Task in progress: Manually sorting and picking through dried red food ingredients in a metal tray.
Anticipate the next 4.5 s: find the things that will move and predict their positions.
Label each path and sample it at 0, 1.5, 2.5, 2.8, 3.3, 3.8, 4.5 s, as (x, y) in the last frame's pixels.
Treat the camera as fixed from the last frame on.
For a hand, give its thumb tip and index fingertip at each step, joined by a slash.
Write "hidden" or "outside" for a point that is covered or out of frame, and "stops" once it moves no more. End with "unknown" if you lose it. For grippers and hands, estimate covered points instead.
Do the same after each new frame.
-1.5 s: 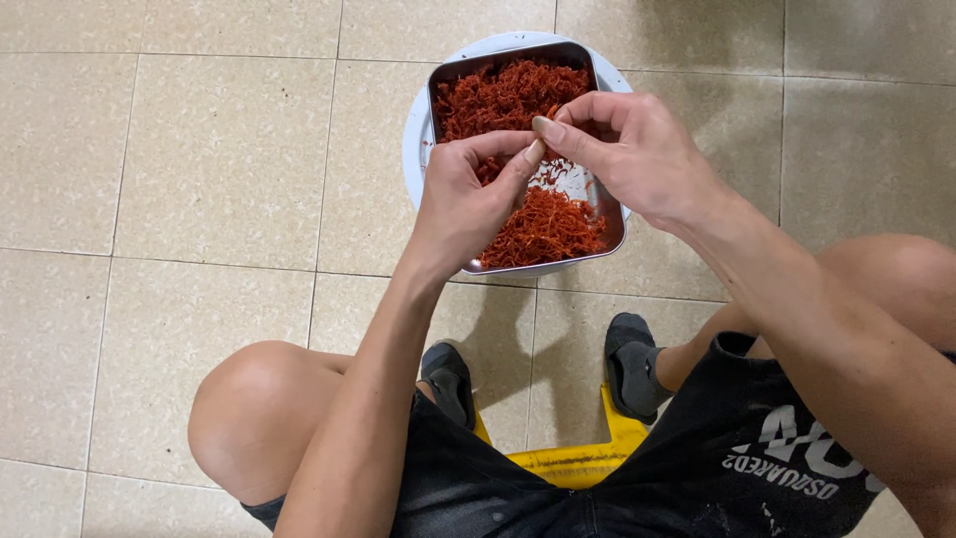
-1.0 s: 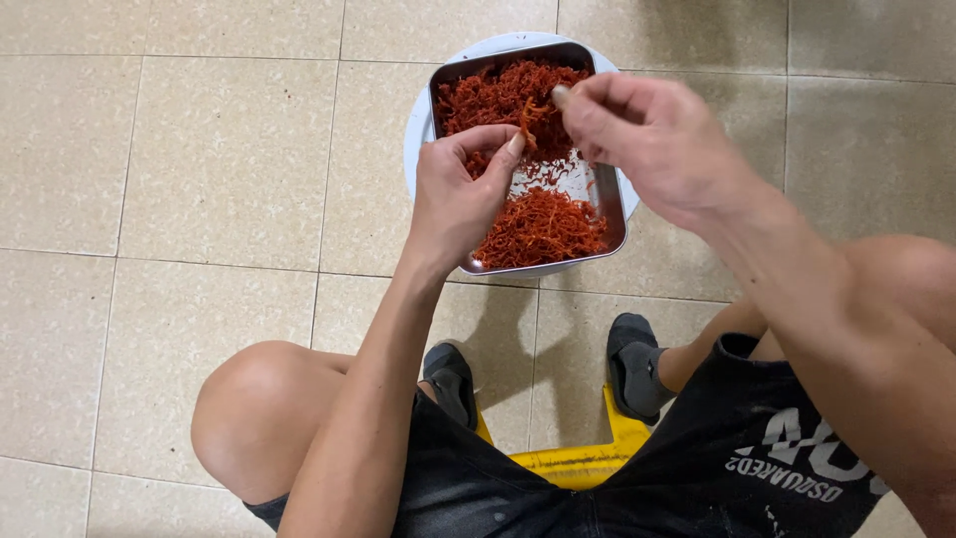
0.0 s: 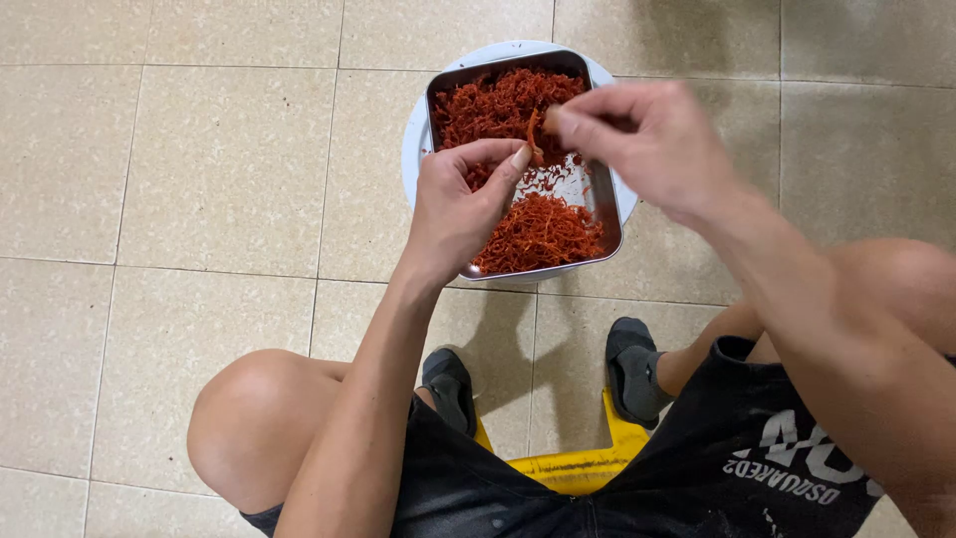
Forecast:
left hand: (527, 155)/(533, 153) (528, 151)/(534, 148) (520, 153)/(526, 152) (524, 153)/(530, 151) (531, 155)/(535, 150) (507, 148)/(516, 146) (535, 153)/(536, 146)
right hand: (565, 127)/(559, 128) (541, 141)/(540, 139) (565, 122)/(557, 106) (554, 148)/(541, 129) (538, 137)/(540, 145) (584, 97)/(575, 103) (539, 136)/(541, 142)

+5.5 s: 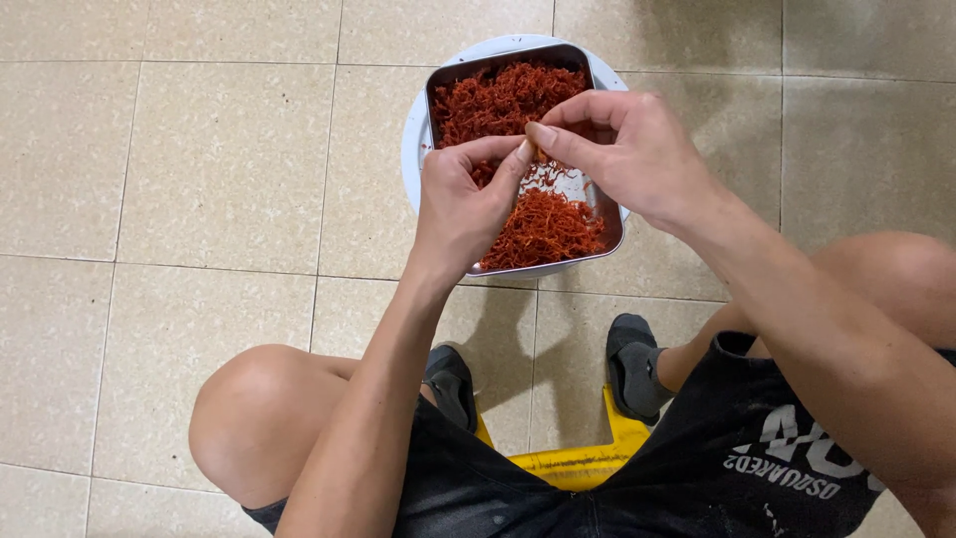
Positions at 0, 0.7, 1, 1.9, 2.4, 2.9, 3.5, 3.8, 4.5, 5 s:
small dried red food strip: (535, 143) (532, 138) (538, 136) (533, 188) hidden hidden hidden hidden hidden hidden
handful of dried red shreds: hidden hidden hidden hidden hidden (475, 209) (477, 200) (490, 169) (500, 148) (507, 153)
left hand: (529, 146)/(533, 140) (532, 150)/(536, 141) (535, 148)/(542, 142) (524, 191)/(513, 191) (510, 172)/(507, 183) (484, 134)/(500, 166) (468, 128)/(513, 158) (457, 120)/(517, 129) (484, 104)/(518, 102) (495, 115)/(509, 127)
right hand: (542, 135)/(541, 133) (541, 131)/(543, 131) (544, 127)/(537, 138) (565, 195)/(546, 181) (556, 215)/(542, 200) (494, 239)/(484, 226) (569, 201)/(554, 186) (514, 199)/(505, 151) (536, 141)/(530, 100) (546, 138)/(535, 101)

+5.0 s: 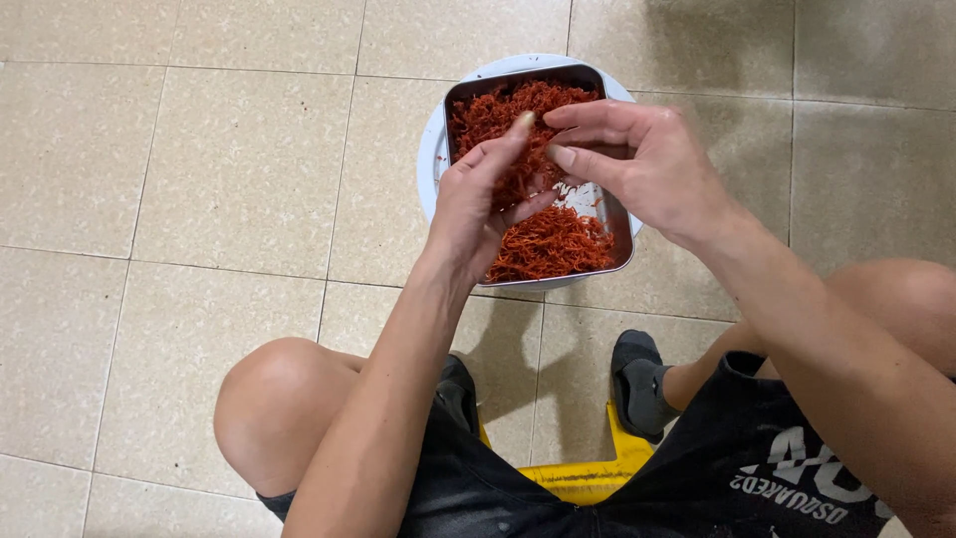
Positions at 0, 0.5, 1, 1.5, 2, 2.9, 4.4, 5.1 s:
handful of dried red shreds: (523, 167) (519, 188) (519, 197) (504, 195) (514, 206) (515, 207) (517, 200) (509, 185)
left hand: (513, 132)/(525, 144) (532, 153)/(543, 135) (533, 156)/(547, 151) (516, 152)/(527, 147) (534, 162)/(541, 157) (535, 162)/(542, 157) (523, 168)/(540, 147) (529, 165)/(534, 141)
right hand: (561, 154)/(551, 119) (577, 133)/(565, 103) (577, 143)/(564, 116) (586, 135)/(574, 104) (594, 120)/(584, 78) (576, 154)/(568, 147) (563, 177)/(560, 159) (582, 151)/(578, 139)

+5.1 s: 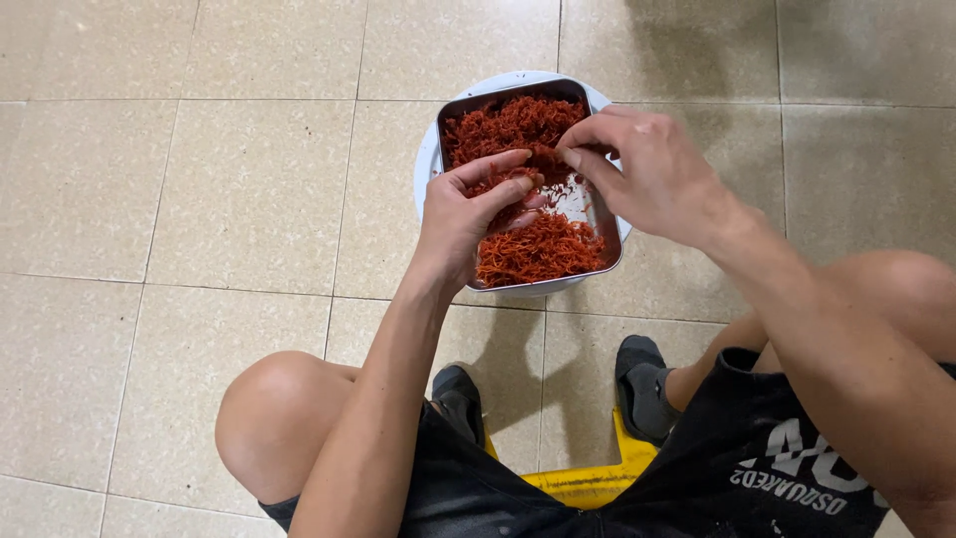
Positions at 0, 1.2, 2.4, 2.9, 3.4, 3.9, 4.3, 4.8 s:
rectangular metal tray: (529, 184) (529, 184) (549, 189) (532, 196) (528, 189) (535, 197) (540, 197) (540, 184)
handful of dried red shreds: (503, 197) (529, 222) (498, 238) (494, 234) (503, 241) (514, 232) (510, 221) (517, 227)
left hand: (522, 178)/(526, 155) (549, 187)/(551, 179) (528, 220)/(520, 222) (520, 211)/(514, 214) (526, 209)/(528, 217) (527, 194)/(535, 208) (506, 193)/(530, 179) (524, 204)/(530, 163)
right hand: (572, 163)/(568, 152) (584, 151)/(583, 150) (614, 195)/(621, 188) (599, 194)/(597, 182) (592, 192)/(590, 181) (601, 196)/(598, 185) (599, 169)/(607, 147) (538, 196)/(535, 189)

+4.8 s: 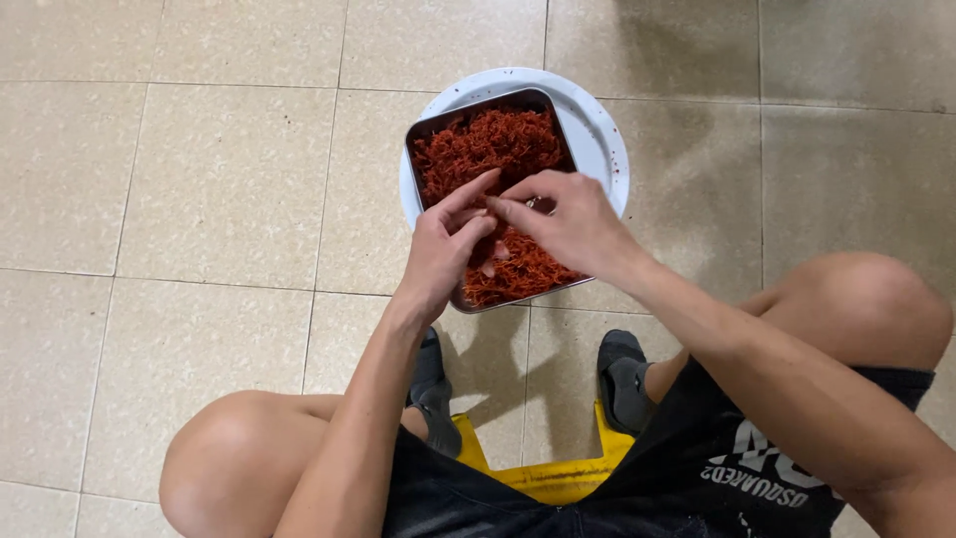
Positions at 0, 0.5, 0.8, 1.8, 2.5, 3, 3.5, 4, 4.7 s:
handful of dried red shreds: (481, 242) (482, 227) (471, 229) (479, 234) (478, 232) (471, 223) stops
thick dried red food strip: hidden (511, 194) (519, 170) (508, 190) (508, 184) (508, 191) (495, 176) (509, 187) (501, 182)
left hand: (488, 218)/(495, 172) (497, 201)/(504, 173) (483, 191)/(495, 176) (500, 195)/(514, 192) (500, 196)/(511, 197) (506, 200)/(512, 190) (491, 189)/(499, 185) (508, 198)/(511, 195) (495, 192)/(500, 189)
right hand: (503, 210)/(501, 200) (518, 182)/(516, 176) (547, 153)/(537, 126) (514, 179)/(515, 179) (523, 178)/(523, 175) (512, 183)/(515, 191) (542, 154)/(533, 161) (515, 181)/(509, 190) (531, 182)/(522, 173)

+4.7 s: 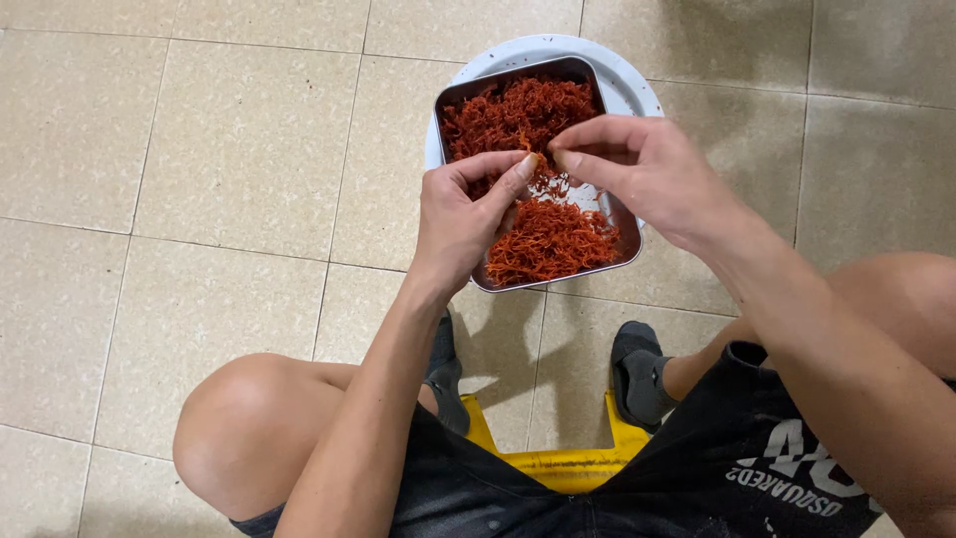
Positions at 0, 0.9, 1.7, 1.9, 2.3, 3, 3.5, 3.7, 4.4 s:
handful of dried red shreds: (493, 197) (484, 210) (496, 194) (482, 199) (501, 204) (493, 208) (494, 221) (501, 212) (511, 192)
thick dried red food strip: (536, 157) (528, 172) (543, 168) (524, 162) (548, 177) (545, 203) (526, 171) (532, 160) (539, 155)
left hand: (530, 167)/(534, 164) (525, 184)/(532, 179) (534, 179)/(538, 169) (520, 177)/(524, 169) (543, 182)/(551, 181) (534, 200)/(528, 194) (521, 173)/(526, 173) (526, 161)/(533, 170) (529, 153)/(533, 160)
right hand: (569, 158)/(559, 148) (538, 168)/(534, 170) (552, 159)/(552, 168) (595, 126)/(581, 130) (554, 167)/(549, 166) (570, 205)/(562, 185) (613, 129)/(610, 134) (684, 85)/(675, 112) (593, 234)/(592, 244)

